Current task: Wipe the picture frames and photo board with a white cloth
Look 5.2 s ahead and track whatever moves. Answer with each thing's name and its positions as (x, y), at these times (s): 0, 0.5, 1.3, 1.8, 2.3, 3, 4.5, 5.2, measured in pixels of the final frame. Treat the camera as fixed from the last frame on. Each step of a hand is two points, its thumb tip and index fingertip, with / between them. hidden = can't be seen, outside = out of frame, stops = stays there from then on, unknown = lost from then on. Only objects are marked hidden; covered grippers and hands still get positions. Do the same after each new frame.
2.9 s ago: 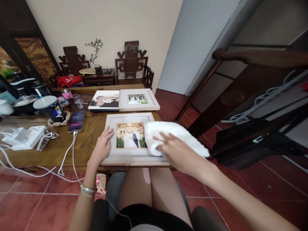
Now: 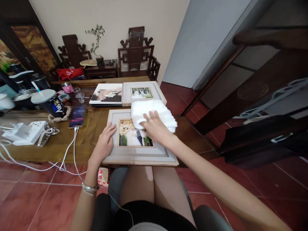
white fluffy cloth: (152, 115) (156, 146) (156, 144) (142, 115) (144, 149) (132, 131) (120, 113) (165, 114)
left hand: (111, 136)/(119, 128) (111, 137)/(119, 128) (113, 135)/(119, 127) (114, 134)/(119, 127) (114, 133)/(119, 127) (110, 130)/(113, 120) (111, 138)/(123, 133) (111, 138)/(123, 137)
right hand: (147, 127)/(141, 125) (155, 165)/(143, 163) (156, 164)/(140, 161) (142, 128)/(129, 124) (142, 170)/(129, 168) (121, 150)/(118, 148) (121, 124)/(112, 124) (166, 124)/(154, 124)

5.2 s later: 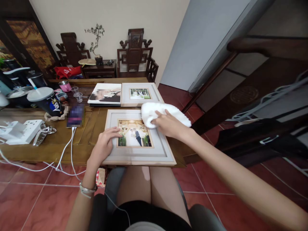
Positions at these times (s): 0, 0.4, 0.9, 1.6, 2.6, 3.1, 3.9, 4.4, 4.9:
white fluffy cloth: (164, 116) (165, 118) (175, 138) (181, 145) (178, 141) (153, 118) (144, 114) (148, 148) (141, 114)
left hand: (110, 138)/(122, 137) (109, 137)/(120, 130) stops
right hand: (164, 125)/(153, 125) (164, 129)/(152, 127) (174, 151)/(160, 151) (174, 160)/(160, 160) (178, 156)/(161, 153) (147, 130)/(140, 127) (145, 125)/(134, 122) (154, 169)/(134, 167) (142, 125)/(130, 124)

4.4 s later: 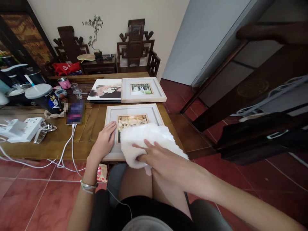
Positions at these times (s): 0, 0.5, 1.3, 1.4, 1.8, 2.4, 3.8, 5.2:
white fluffy cloth: (150, 145) (141, 110) (135, 109) (131, 109) (140, 143) (135, 133) (171, 113) (166, 114)
left hand: (115, 132)/(119, 125) (115, 132)/(119, 125) (115, 129)/(115, 117) (115, 128)/(114, 117) (114, 128)/(115, 119) (112, 127)/(112, 117) (111, 133)/(118, 124) (110, 133)/(118, 125)
right hand: (155, 166)/(135, 164) (143, 121)/(131, 120) (133, 122)/(121, 120) (130, 122)/(120, 121) (143, 164)/(125, 161) (135, 151)/(124, 152) (171, 124)/(157, 124) (165, 126)/(153, 123)

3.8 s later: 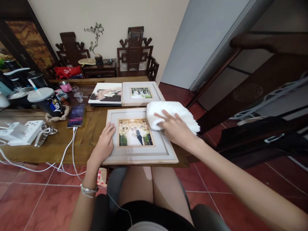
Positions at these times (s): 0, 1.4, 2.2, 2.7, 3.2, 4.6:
white fluffy cloth: (171, 117) (166, 118) (157, 124) (155, 132) (147, 122) (134, 133)
left hand: (111, 136)/(118, 127) (111, 137)/(119, 128) (114, 134)/(118, 127) (112, 134)/(118, 127) (112, 135)/(118, 127) (113, 131)/(113, 120)
right hand: (171, 128)/(157, 127) (165, 129)/(154, 127) (171, 141)/(151, 138) (154, 148)/(141, 144) (148, 135)/(134, 132) (135, 153)/(122, 151)

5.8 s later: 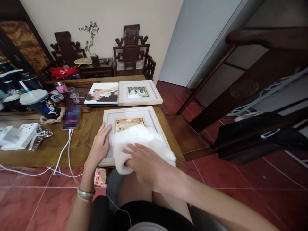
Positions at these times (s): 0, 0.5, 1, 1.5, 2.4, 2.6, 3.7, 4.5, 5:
white fluffy cloth: (140, 148) (171, 128) (126, 110) (162, 118) (177, 144) (178, 158) (149, 114) (148, 114) (154, 145)
right hand: (135, 168)/(129, 170) (168, 141)/(156, 139) (124, 120)/(119, 120) (165, 130)/(154, 133) (178, 162)/(163, 163) (176, 176)/(159, 175) (147, 127)/(139, 125) (147, 127)/(136, 122) (154, 165)/(138, 163)

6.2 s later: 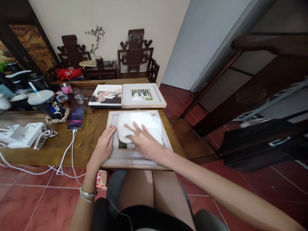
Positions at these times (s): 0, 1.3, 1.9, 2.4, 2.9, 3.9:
white fluffy cloth: (140, 128) (135, 150) (138, 151) (153, 112) (139, 113) (161, 117)
left hand: (114, 136)/(119, 127) (111, 131)/(115, 124) (111, 136)/(119, 127) (110, 140)/(122, 132) (110, 140)/(123, 134) (111, 137)/(118, 128)
right hand: (140, 144)/(125, 138) (128, 171)/(121, 169) (131, 174)/(126, 172) (157, 125)/(144, 123) (134, 124)/(131, 125) (156, 128)/(148, 125)

